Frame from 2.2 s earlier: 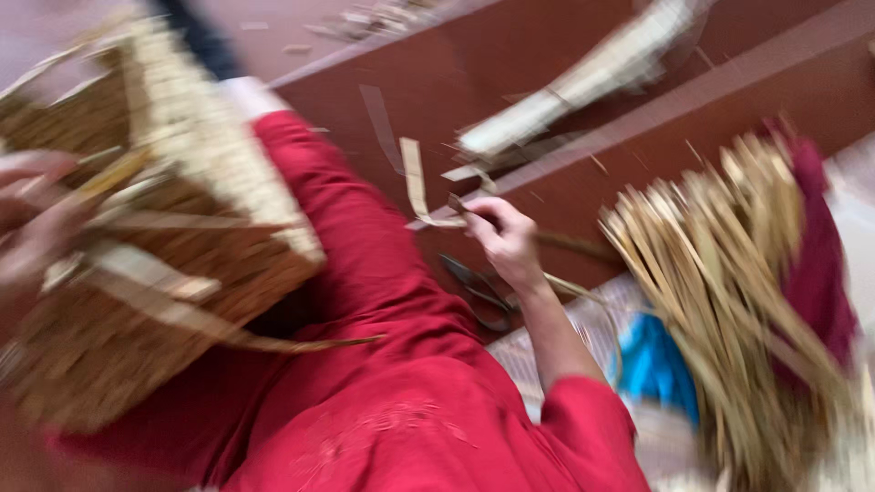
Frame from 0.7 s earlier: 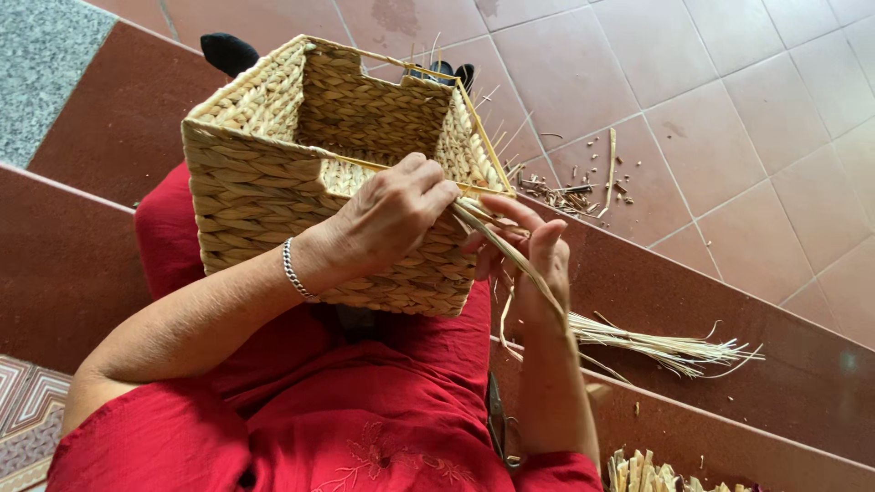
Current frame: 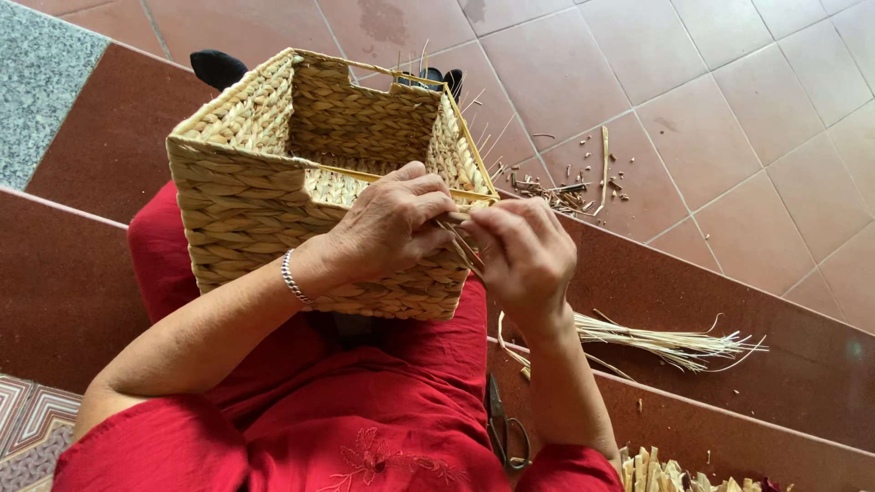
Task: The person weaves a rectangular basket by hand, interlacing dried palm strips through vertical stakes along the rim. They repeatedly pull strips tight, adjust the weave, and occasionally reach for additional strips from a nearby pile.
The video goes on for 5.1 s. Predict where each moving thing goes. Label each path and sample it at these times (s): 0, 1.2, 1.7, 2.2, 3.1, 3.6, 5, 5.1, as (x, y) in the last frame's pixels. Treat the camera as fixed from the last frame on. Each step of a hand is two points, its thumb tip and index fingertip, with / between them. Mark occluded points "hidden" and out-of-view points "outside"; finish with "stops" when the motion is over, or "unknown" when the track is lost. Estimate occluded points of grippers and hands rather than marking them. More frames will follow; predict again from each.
rectangular woven basket: (328, 184) (364, 221) (369, 232) (375, 244) (303, 189) stops
long dried palm strip: (468, 249) (440, 286) (451, 303) (462, 319) hidden hidden hidden hidden
long dried palm strip: hidden hidden hidden outside (534, 298) (476, 274) (484, 295) (486, 294)
left hand: (447, 234)/(450, 214) (394, 224)/(395, 208) unknown
right hand: (468, 220)/(479, 210) (467, 266)/(467, 267) (590, 469)/(596, 470) (624, 454)/(630, 456) (434, 217)/(440, 211) (467, 227)/(475, 220) (474, 214)/(484, 211) (470, 210)/(482, 211)

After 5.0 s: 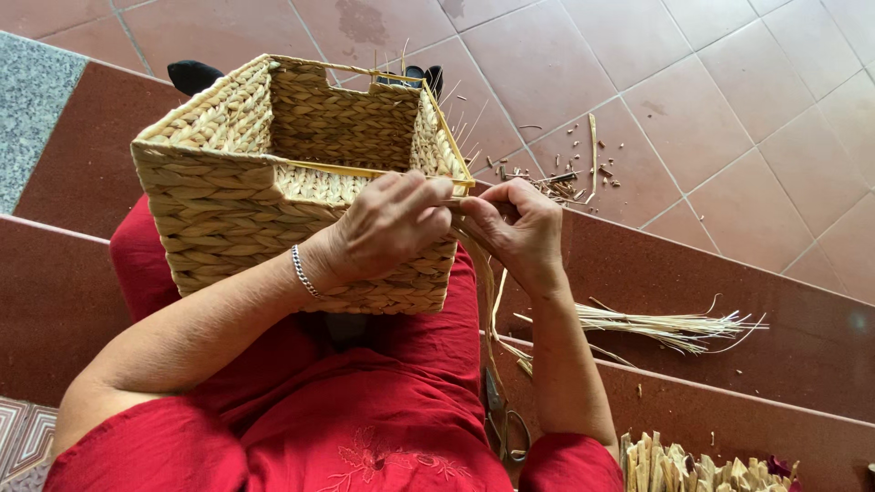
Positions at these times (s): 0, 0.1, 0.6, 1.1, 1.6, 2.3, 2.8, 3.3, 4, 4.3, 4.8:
long dried palm strip: (484, 280) (486, 279) (483, 279) (512, 292) (572, 273) (471, 115) (543, 132) (447, 283) (352, 207) (393, 214) (460, 215)
left hand: (443, 223)/(438, 215) (432, 231)/(429, 218) (445, 197)/(444, 189) (444, 191)/(445, 181) (444, 197)/(446, 193) (437, 202)/(453, 191) (438, 192)/(462, 186) (451, 193)/(452, 193) (452, 187)/(444, 192) (442, 171)/(458, 171) (445, 227)/(473, 205)
right hand: (471, 203)/(480, 200) (467, 199)/(478, 199) (498, 217)/(514, 209) (523, 313)/(512, 293) (585, 262)/(595, 262) (451, 216)/(455, 203) (442, 227)/(459, 212) (475, 203)/(471, 188) (463, 195)/(466, 186) (480, 183)/(477, 189) (488, 159)/(489, 170)

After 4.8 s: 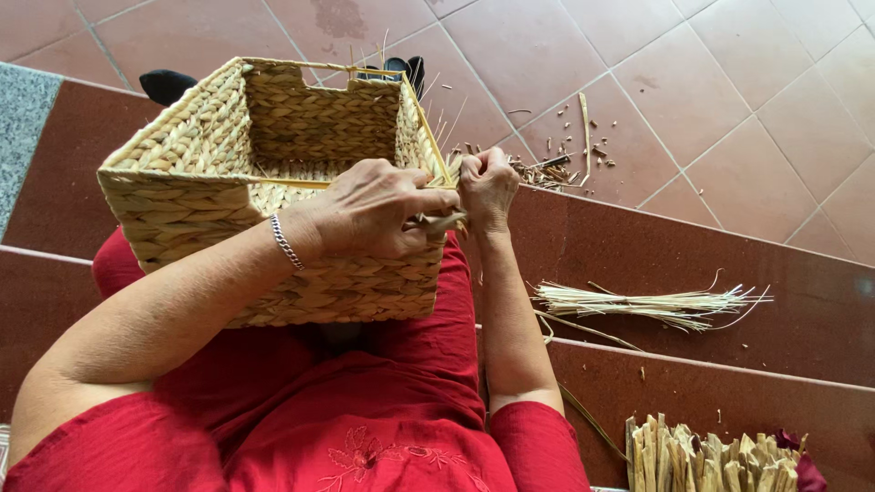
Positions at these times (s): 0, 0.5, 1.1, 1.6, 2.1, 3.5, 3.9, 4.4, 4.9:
long dried palm strip: (448, 212) (483, 182) (519, 202) (495, 195) (470, 205) (478, 213) (478, 200) (481, 233) (490, 229)
left hand: (432, 228)/(459, 203) (414, 185)/(426, 185) (399, 159)/(433, 154) (437, 195)/(444, 191) (441, 202)/(444, 195) (440, 210)/(427, 194) (446, 211)/(428, 198) (425, 202)/(433, 173) (469, 181)/(470, 165)
right hand: (475, 151)/(476, 162) (529, 160)/(520, 166) (616, 208)/(591, 209) (549, 190)/(628, 185) (468, 209)/(473, 195) (476, 234)/(469, 221) (475, 191)/(469, 184) (457, 191)/(452, 192) (479, 172)/(469, 177)

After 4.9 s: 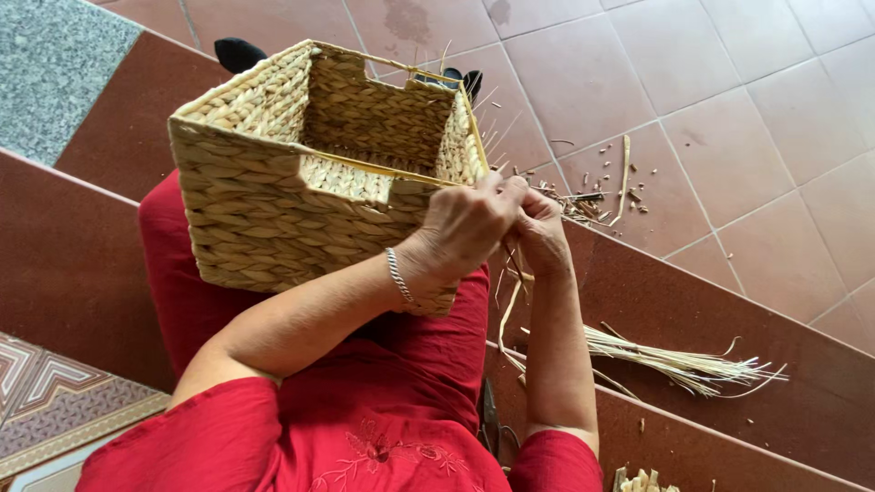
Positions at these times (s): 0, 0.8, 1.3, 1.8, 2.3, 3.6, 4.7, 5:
rectangular woven basket: (332, 178) (382, 142) (399, 174) (401, 158) (400, 150) (407, 156) (390, 154) (396, 155)
long dried palm strip: (513, 253) (396, 160) (357, 262) (377, 240) (381, 235) (361, 213) (335, 148) (364, 165)
left hand: (502, 202)/(506, 187) outside (237, 122)/(230, 114) (273, 108)/(280, 104) (285, 118)/(302, 101) (302, 111)/(296, 106) (319, 160)/(324, 107) (319, 131)/(315, 109)
right hand: (512, 196)/(501, 199) (530, 150)/(525, 149) (533, 220)/(562, 205) (507, 121)/(506, 113) (345, 145)/(349, 129) (332, 145)/(352, 151) (326, 110)/(328, 105) (346, 120)/(357, 118)

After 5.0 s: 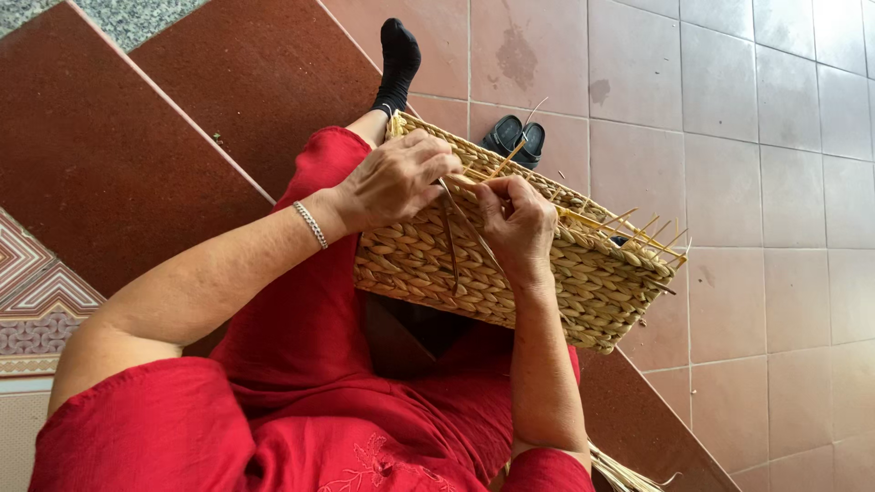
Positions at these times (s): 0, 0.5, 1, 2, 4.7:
rectangular woven basket: (511, 239) (509, 242) (513, 241) (512, 248) (472, 254)
left hand: (448, 182)/(458, 164) (433, 169)/(435, 166) (450, 161)/(455, 162) (442, 196)/(442, 197) (410, 173)/(411, 164)
right hand: (478, 184)/(488, 186) (459, 188)/(481, 208) (443, 224)/(472, 209) (471, 187)/(495, 202) (565, 439)/(566, 431)

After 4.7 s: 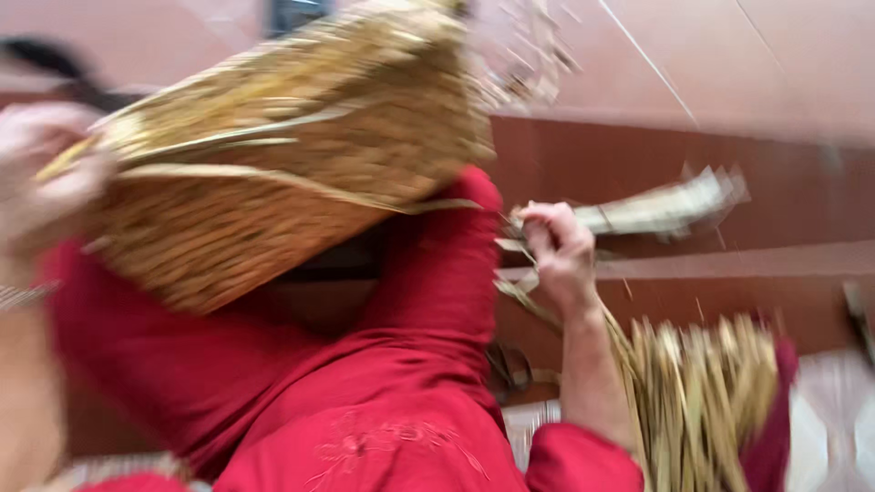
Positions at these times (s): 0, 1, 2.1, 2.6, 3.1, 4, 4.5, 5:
rectangular woven basket: (280, 157) (276, 113) (287, 109) (290, 112) (284, 112) (283, 114) (287, 113) (293, 112)
long dried palm strip: (608, 321) (385, 142) (337, 147) (296, 148) (253, 123) (296, 131) (365, 113) (268, 104)
left hand: (114, 145)/(89, 136) (168, 131)/(159, 130) (210, 108)/(193, 96) (184, 114)/(186, 121) (188, 73)/(154, 23) (243, 124)/(222, 75) (215, 120)/(211, 122) (214, 76)/(203, 59)
right hand: (528, 226)/(522, 219) (180, 124)/(200, 116) (236, 60)/(245, 59) (223, 102)/(256, 94) (247, 110)/(258, 91) (219, 73)/(218, 65) (231, 92)/(261, 82) (259, 96)/(289, 91)

